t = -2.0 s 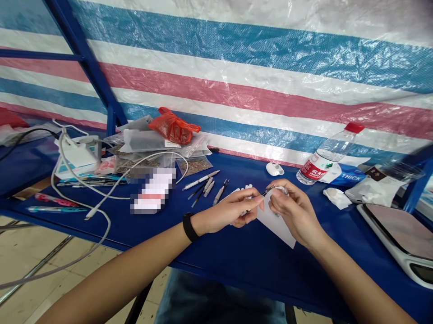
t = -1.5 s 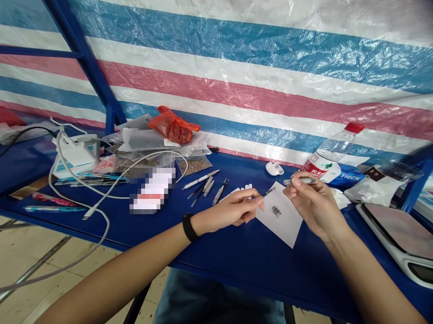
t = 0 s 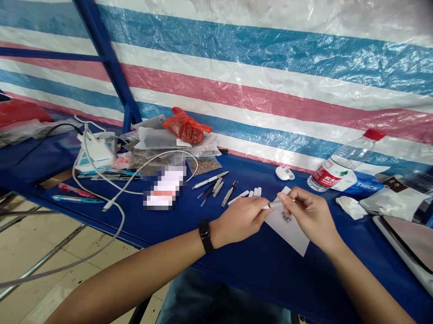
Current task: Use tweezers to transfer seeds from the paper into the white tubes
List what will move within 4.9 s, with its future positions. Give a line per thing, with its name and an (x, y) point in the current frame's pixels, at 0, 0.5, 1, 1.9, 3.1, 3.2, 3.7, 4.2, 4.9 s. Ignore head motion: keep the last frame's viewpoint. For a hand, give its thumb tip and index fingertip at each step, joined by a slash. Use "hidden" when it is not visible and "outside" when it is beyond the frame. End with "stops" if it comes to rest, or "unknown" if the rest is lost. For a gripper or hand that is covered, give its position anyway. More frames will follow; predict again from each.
white pen with refill: (272, 205) (266, 198) (268, 201) (217, 176) (211, 179) stops
white pen rear barrel: (283, 202) (277, 195) (276, 199) hidden hidden hidden hidden hidden hidden
white pen front barrel: (216, 185) (216, 185) (216, 185) (216, 185) (247, 175) (268, 184) (278, 199) (279, 201) (270, 189)
dark pen refill: (206, 198) (206, 198) (206, 198) (206, 198) (226, 193) (242, 203) (332, 185) (341, 192) (300, 204)
left hand: (272, 208)/(262, 217) (266, 202)/(262, 207) (268, 207)/(263, 209) (211, 169)/(210, 167) (248, 187)/(245, 187) (269, 195)/(264, 194) (283, 212)/(274, 212) (280, 204)/(280, 206) (272, 187)/(258, 190)
right hand: (276, 194)/(287, 210) (271, 196)/(279, 210) (277, 193)/(278, 205) (296, 183)/(292, 189) (284, 187)/(278, 192) (280, 190)/(270, 193) (356, 169)/(352, 180) (364, 170)/(354, 181) (282, 211)/(288, 217)

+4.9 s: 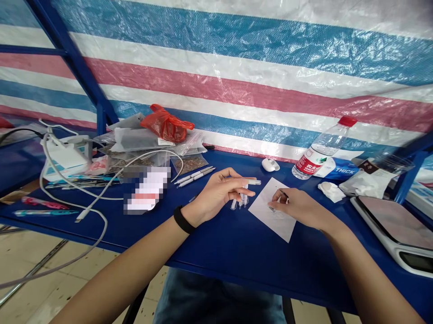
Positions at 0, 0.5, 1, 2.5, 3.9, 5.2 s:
white pen front barrel: (252, 182) (243, 184) (260, 202) (263, 221) (252, 182) (248, 179)
dark pen refill: (284, 193) (283, 193) (290, 186) (306, 176) (301, 185) (276, 191)
left hand: (253, 179)/(240, 184) (252, 178)/(248, 184) (277, 196)/(267, 204) (253, 214)/(251, 222) (284, 191)/(267, 195) (277, 184)/(275, 185)
right hand: (267, 202)/(273, 207) (265, 203)/(273, 208) (265, 194)/(274, 199) (277, 176)/(285, 182) (267, 178)/(273, 182) (257, 189)/(264, 205)

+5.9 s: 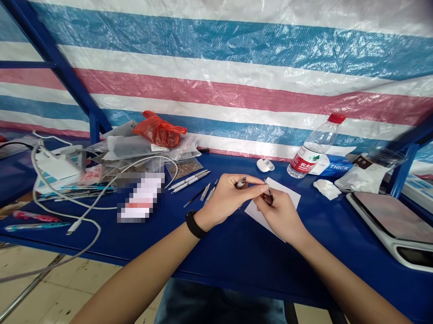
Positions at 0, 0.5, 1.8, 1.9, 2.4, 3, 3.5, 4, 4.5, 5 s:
white pen front barrel: (242, 184) (245, 187) (250, 183) (254, 186) (258, 191) (258, 207) (252, 210) (239, 225) (164, 218) (144, 207)
dark pen refill: (269, 194) (269, 195) (261, 202) (261, 202) hidden hidden hidden hidden (184, 236) (166, 225)
left hand: (268, 186)/(266, 186) (272, 192)/(270, 193) (254, 163)/(259, 184) (260, 168)/(260, 188) (273, 194)/(264, 209) (269, 211)/(260, 217) (262, 215)/(245, 231) (244, 233)/(245, 246) (188, 216)/(189, 236) (163, 201)/(167, 220)
right hand: (250, 190)/(259, 206) (253, 193)/(251, 204) (240, 201)/(255, 210) (239, 203)/(255, 212) (239, 205)/(241, 205) (238, 209)/(240, 201) (236, 220)/(237, 201) (239, 241)/(229, 213) (201, 195)/(197, 200) (198, 189)/(197, 191)

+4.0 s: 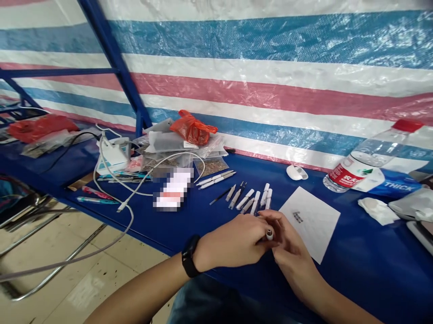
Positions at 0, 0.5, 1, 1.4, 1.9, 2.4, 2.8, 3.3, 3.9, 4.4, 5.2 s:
white pen front barrel: (269, 234) (197, 213) (181, 199) (183, 197) (212, 171) (213, 144) (216, 146) (219, 154) (230, 162) (235, 171) (255, 176)
dark pen refill: hidden (215, 234) (199, 220) (202, 219) (230, 190) (229, 185) (228, 181) (227, 177) (245, 184) (252, 188) hidden
white pen rear barrel: (269, 200) (269, 200) (269, 200) (269, 200) (269, 200) (269, 200) (269, 200) (267, 204) (273, 214) (271, 212) (275, 199)
gray pen front barrel: (231, 193) (231, 193) (229, 191) (227, 189) (262, 194) (265, 193) (230, 193) (221, 193) stops
left hand: (274, 244)/(276, 258) (220, 215)/(218, 234) (199, 197)/(199, 216) (202, 196)/(201, 214) (233, 171)/(231, 188) (226, 151)/(221, 166) (224, 154)/(219, 167) (231, 164)/(225, 174) (247, 170)/(245, 182) (256, 176)/(254, 189) (278, 192)/(274, 172)
right hand: (268, 250)/(258, 219) (230, 196)/(225, 200) (225, 189)/(224, 191) (226, 195)/(225, 194) (257, 194)/(265, 190) (259, 195)/(263, 184) (234, 185)/(235, 185) (264, 195)/(278, 200) (265, 199)/(269, 207) (261, 203)/(267, 211) (267, 198)/(267, 198)

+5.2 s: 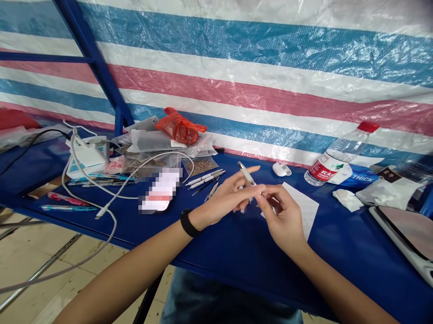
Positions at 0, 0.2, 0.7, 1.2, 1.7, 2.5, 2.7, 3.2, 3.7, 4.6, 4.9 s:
white pen front barrel: (246, 173) (247, 172) (248, 175) (246, 175) (246, 176) (245, 175) (247, 177) (247, 176) (233, 182) stops
white pen rear barrel: (264, 194) (265, 195) (263, 190) (261, 191) (261, 193) (261, 192) (266, 202) (261, 210) (224, 197) stops
gray pen front barrel: (212, 191) (212, 191) (212, 191) (212, 191) (212, 191) (212, 191) (212, 191) (212, 191) (212, 191) (212, 191) (222, 192)
white pen front barrel: (223, 197) (223, 197) (223, 197) (223, 197) (223, 197) (223, 197) (223, 197) (223, 197) (223, 197) (223, 197) (217, 186)
left hand: (267, 187)/(263, 168) (256, 172)/(255, 173) (259, 178)/(259, 180) (257, 178)/(257, 182) (255, 177)/(256, 182) (256, 178)/(257, 182) (256, 179)/(258, 183) (255, 175)/(255, 179) (243, 177)/(230, 180) (218, 191)/(206, 192) (213, 194)/(209, 190)
right hand: (257, 193)/(256, 194) (259, 193)/(258, 192) (263, 189)/(261, 193) (260, 190)/(260, 197) (260, 189)/(255, 200) (259, 190)/(254, 198) (261, 187)/(255, 205) (256, 190)/(247, 207) (275, 178)/(267, 187) (272, 180)/(265, 190) (273, 181)/(265, 191)

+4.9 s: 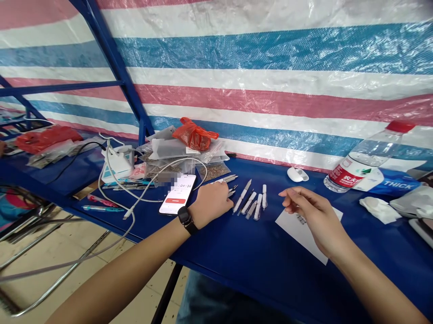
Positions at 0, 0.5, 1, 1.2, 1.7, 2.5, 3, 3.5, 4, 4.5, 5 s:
gray pen front barrel: (234, 195) (251, 199) (275, 203) (283, 203) (281, 200) (282, 209) (282, 215) stops
dark pen refill: hidden (228, 186) (277, 208) (284, 205) (282, 202) (279, 217) stops
white pen front barrel: (230, 193) (225, 187) (273, 201) (281, 203) (268, 197) (275, 194) (279, 186) (275, 185) (271, 193) (270, 192) (272, 194)
dark pen refill: (235, 187) (235, 183) (283, 193) (292, 192) (289, 196) (288, 195) (331, 205) (299, 206) (295, 193) (293, 188) (296, 192)
left hand: (226, 199)/(222, 195) (222, 196)/(220, 206) (281, 220)/(275, 226) (283, 211)/(278, 219) (265, 198)/(258, 203) (270, 197)/(262, 201) (277, 182)/(260, 198) (282, 187)/(275, 198) (299, 204)/(290, 208) (294, 202)/(286, 206) (301, 208)/(292, 211)
right hand: (287, 188)/(280, 198) (283, 188)/(277, 198) (274, 196)/(274, 203) (280, 197)/(283, 193) (286, 185)/(296, 187) (287, 176)/(292, 187) (310, 183)/(314, 197) (294, 191)/(286, 195) (306, 188)/(299, 194) (300, 217)/(298, 220) (308, 202)/(308, 199)

